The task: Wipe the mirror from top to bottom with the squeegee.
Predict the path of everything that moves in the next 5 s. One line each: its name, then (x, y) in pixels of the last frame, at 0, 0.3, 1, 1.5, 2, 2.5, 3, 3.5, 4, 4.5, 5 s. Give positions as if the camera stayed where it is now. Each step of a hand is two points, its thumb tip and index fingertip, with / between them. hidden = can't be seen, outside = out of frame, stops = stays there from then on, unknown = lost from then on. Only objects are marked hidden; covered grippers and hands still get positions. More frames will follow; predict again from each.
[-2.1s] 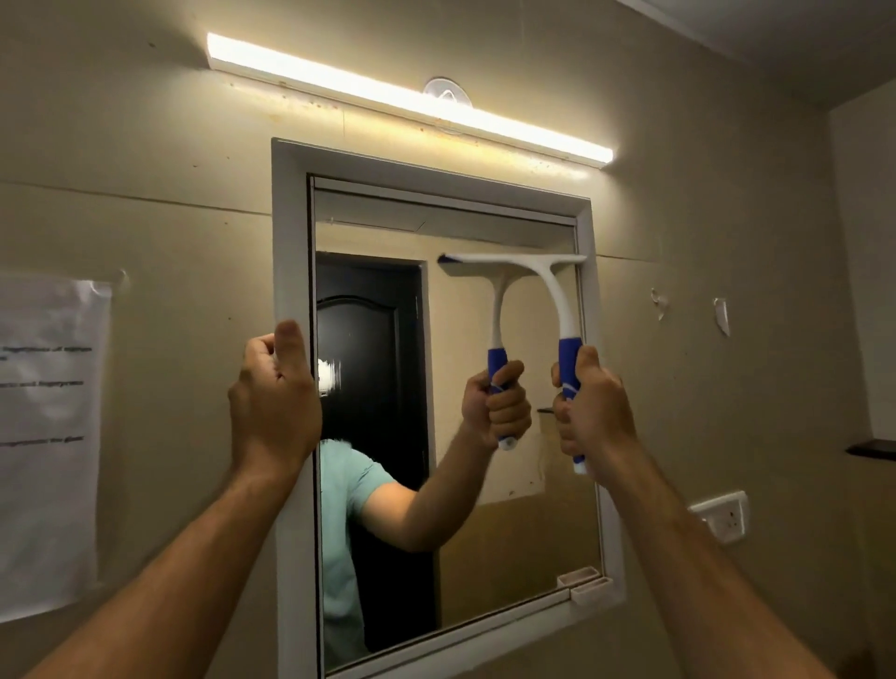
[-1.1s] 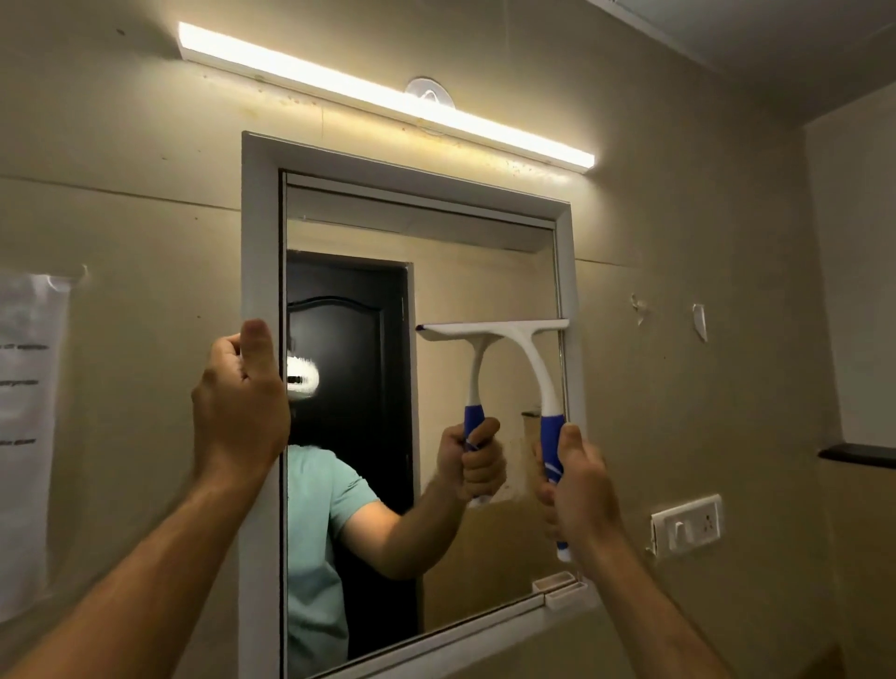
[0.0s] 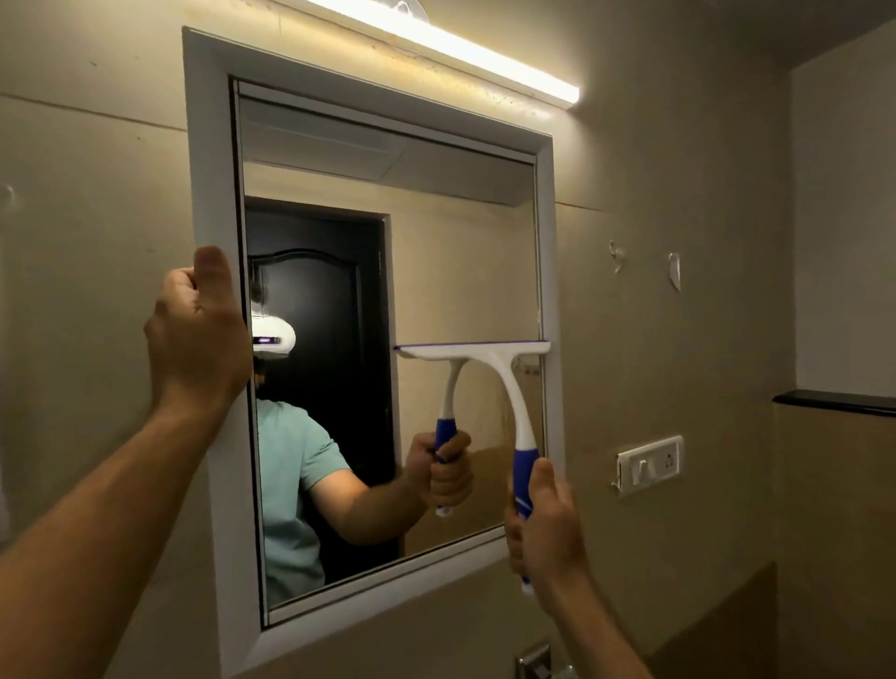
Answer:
white and blue squeegee: (522, 420) (520, 394) (525, 450) (516, 238) (516, 391) (519, 364) (524, 405) (527, 425) (530, 484) (539, 546) (537, 571)
left hand: (195, 244)/(221, 283) (193, 243)/(222, 284) (195, 242)/(214, 279) (196, 247)/(223, 283) (195, 244)/(223, 285) (195, 246)/(221, 280) (198, 243)/(230, 288) (201, 384)/(227, 417) (209, 383)/(221, 446) (201, 387)/(234, 427) (206, 386)/(231, 428)
right hand: (539, 456)/(506, 477) (539, 431)/(507, 451) (545, 487)/(512, 509) (536, 272)/(502, 305) (534, 428)/(497, 457) (538, 402)/(501, 430) (544, 441)/(510, 474) (546, 461)/(509, 494) (550, 523)/(518, 555) (562, 590)/(532, 622) (553, 622)/(520, 652)

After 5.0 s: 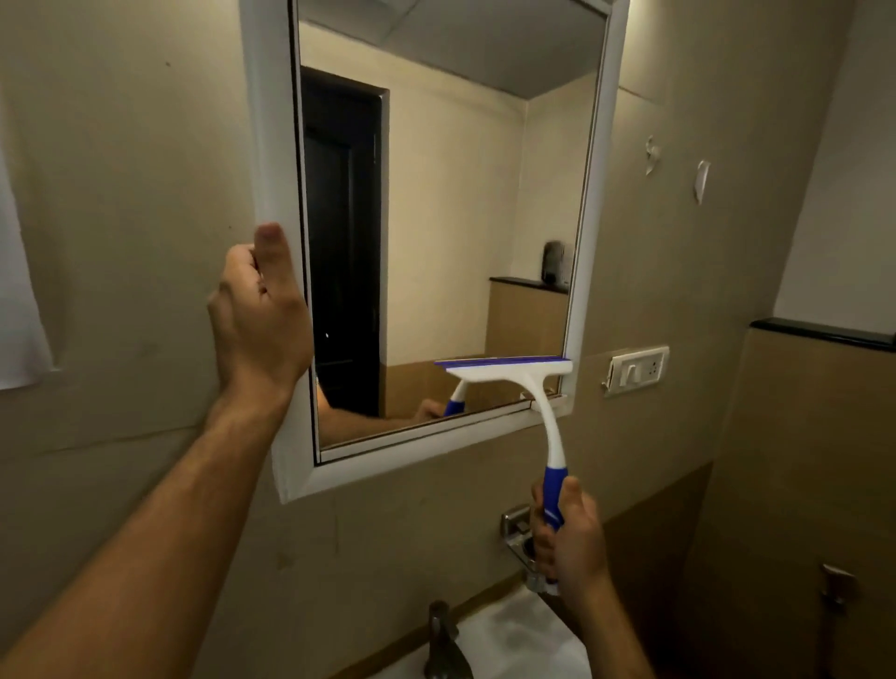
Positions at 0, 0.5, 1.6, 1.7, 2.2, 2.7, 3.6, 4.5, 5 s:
white and blue squeegee: (553, 437) (552, 442) (540, 466) (529, 478) (508, 483) (454, 469) (513, 430) (564, 314) (567, 301)
left hand: (264, 224)/(288, 275) (259, 226)/(277, 268) (258, 227)/(278, 269) (258, 227)/(278, 269) (229, 231)/(278, 269) (233, 231)/(282, 264) (233, 231)/(279, 260) (241, 126)/(265, 180) (257, 132)/(278, 181)
right hand: (566, 474)/(530, 497) (567, 482)/(527, 504) (550, 501)/(517, 527) (542, 519)/(513, 544) (517, 528)/(486, 550) (461, 525)/(433, 534) (525, 475)/(491, 492) (579, 351)/(542, 378) (580, 335)/(542, 361)

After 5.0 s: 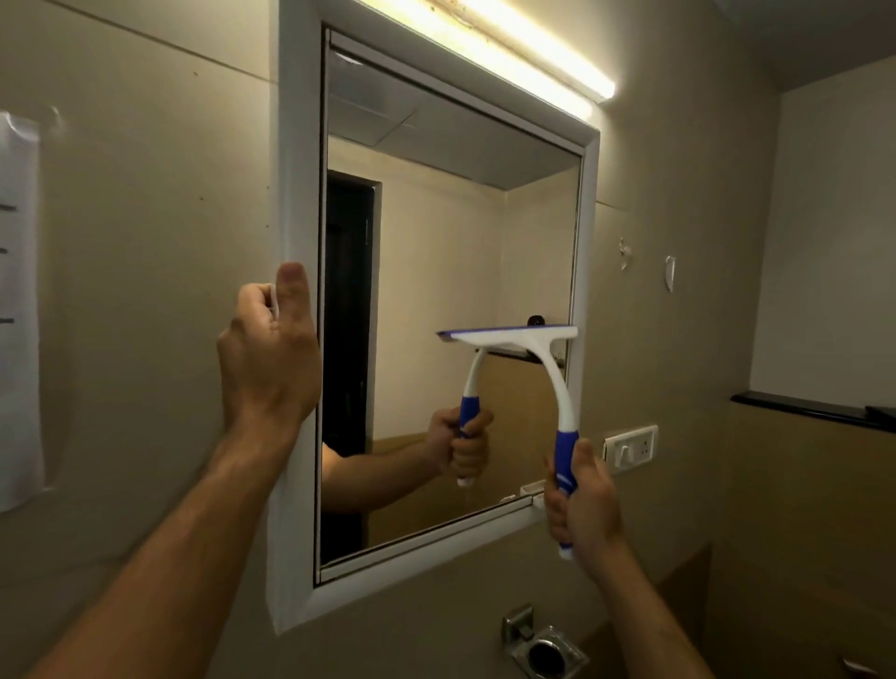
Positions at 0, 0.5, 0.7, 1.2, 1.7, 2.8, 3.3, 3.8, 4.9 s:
white and blue squeegee: (564, 402) (565, 198) (568, 259) (570, 312) (570, 353) (568, 437) (577, 213) (577, 291) (586, 428)
left hand: (284, 268)/(296, 304) (494, 284)/(495, 300) (478, 327)/(477, 342) (459, 351)/(455, 368) (284, 267)/(294, 308) (283, 264)/(293, 314) (272, 258)/(304, 313) (287, 262)/(286, 309) (282, 259)/(306, 311)
right hand: (580, 436)/(543, 462) (585, 234)/(550, 271) (587, 292)/(550, 328) (587, 346)/(549, 377) (587, 388)/(550, 416) (587, 478)/(551, 529) (597, 243)/(560, 296) (596, 322)/(573, 302) (599, 458)/(587, 416)

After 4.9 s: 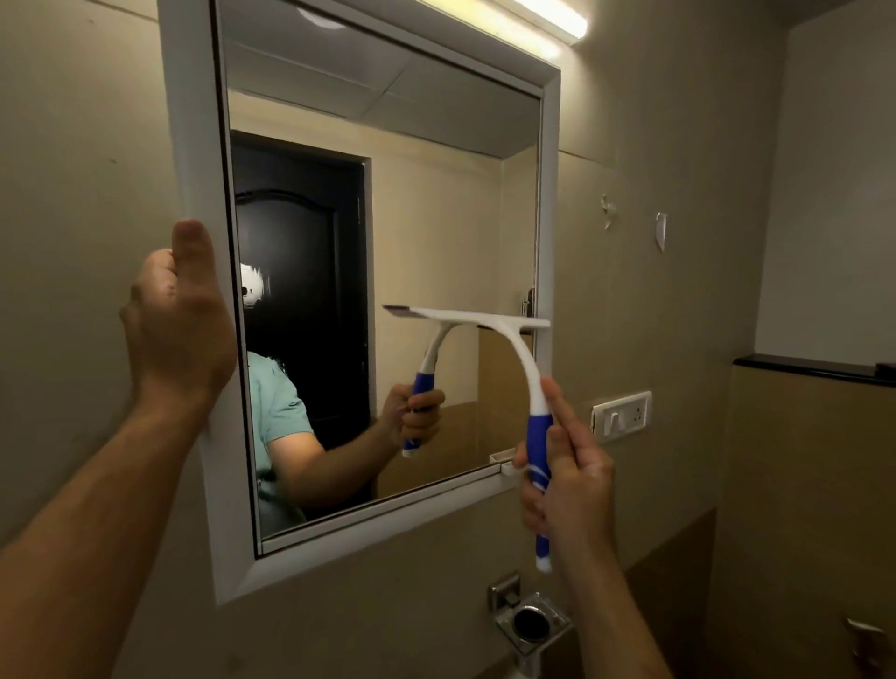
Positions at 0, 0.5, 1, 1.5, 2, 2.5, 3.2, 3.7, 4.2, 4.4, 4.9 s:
white and blue squeegee: (536, 388) (529, 431) (457, 463) (406, 485) (399, 498) (402, 503) (406, 568) (408, 593) (408, 598) (436, 534) (437, 540)
left hand: (173, 214)/(219, 274) (178, 223)/(216, 280) (152, 227)/(193, 235) (164, 232)/(186, 231) (160, 227)/(190, 231) (169, 235)/(184, 231) (169, 233)/(222, 270) (166, 235)/(212, 249) (164, 229)/(195, 238) (164, 230)/(216, 269) (160, 229)/(203, 251)
right hand: (552, 419)/(537, 376) (551, 465)/(534, 422) (455, 524)/(464, 456) (404, 547)/(416, 478) (396, 562)/(404, 507) (404, 567)/(410, 511) (408, 640)/(413, 573) (407, 666)/(415, 598) (411, 663)/(415, 604) (437, 597)/(444, 530) (443, 596)/(448, 534)

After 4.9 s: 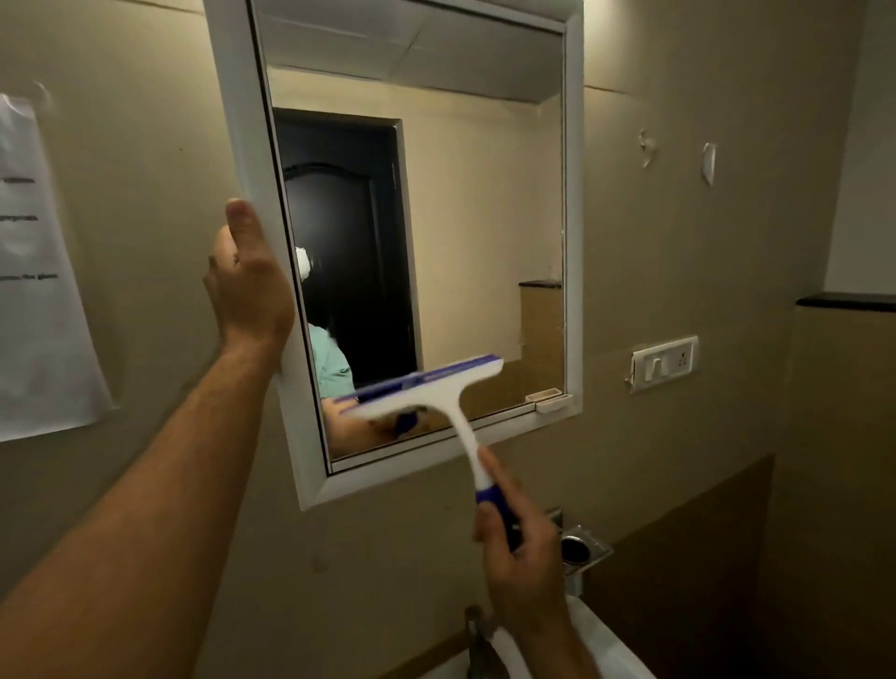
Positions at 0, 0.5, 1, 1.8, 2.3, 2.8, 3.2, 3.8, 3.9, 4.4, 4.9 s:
white and blue squeegee: (473, 456) (541, 449) (556, 410) (547, 305) (529, 116) (530, 98) (410, 63) (423, 168) (425, 203) (434, 345) (445, 414)
left hand: (227, 202)/(261, 221) (230, 204)/(277, 228) (227, 203)/(274, 237) (231, 200)/(271, 245) (452, 203)/(462, 226) (425, 195)/(437, 219) (238, 209)/(274, 223) (231, 197)/(267, 225) (228, 195)/(267, 226) (211, 206)/(240, 210) (214, 207)/(243, 212)
right hand: (481, 502)/(481, 449) (546, 489)/(544, 447) (563, 445)/(563, 406) (552, 342)/(555, 300) (539, 149)/(540, 105) (540, 135)/(543, 83) (416, 106)/(425, 47) (428, 212)/(434, 150) (431, 250)/(434, 188) (436, 396)/(440, 337) (446, 471)/(449, 415)

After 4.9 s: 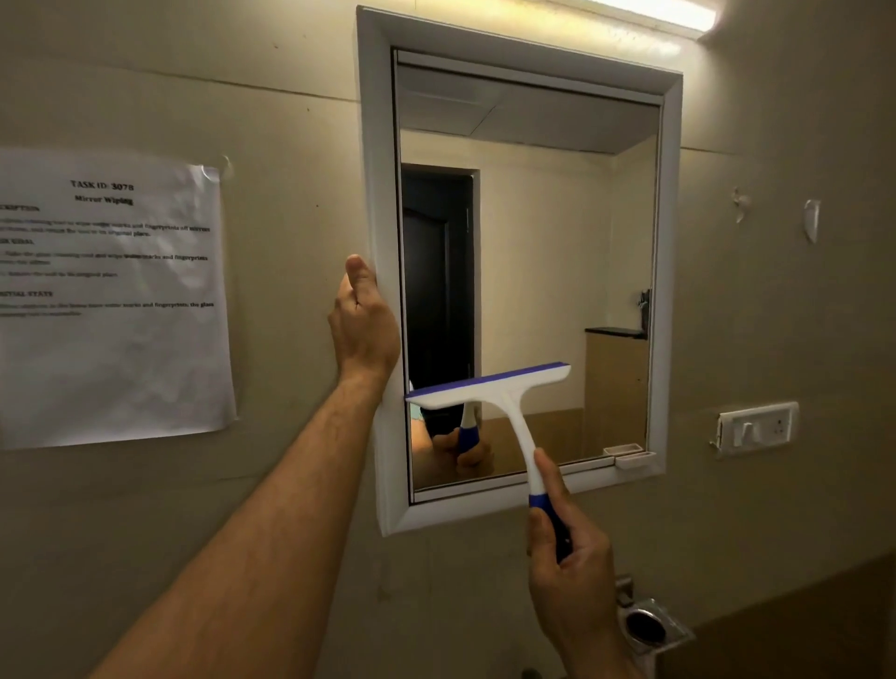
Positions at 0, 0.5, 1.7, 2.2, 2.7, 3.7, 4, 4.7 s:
white and blue squeegee: (531, 459) (537, 510) (535, 537) (544, 525) (630, 434) (538, 474) (531, 540) (539, 550)
left hand: (349, 257)/(364, 260) (349, 257)/(362, 265) (349, 258)/(362, 262) (350, 258)/(367, 268) (351, 264)/(390, 279) (348, 260)/(368, 271) (350, 261)/(360, 263) (350, 262)/(361, 268)
right hand: (528, 517)/(537, 461) (534, 567)/(541, 509) (537, 590)/(541, 527) (545, 574)/(553, 518) (634, 476)/(635, 430) (543, 530)/(547, 476) (528, 595)/(541, 537) (538, 606)/(544, 548)

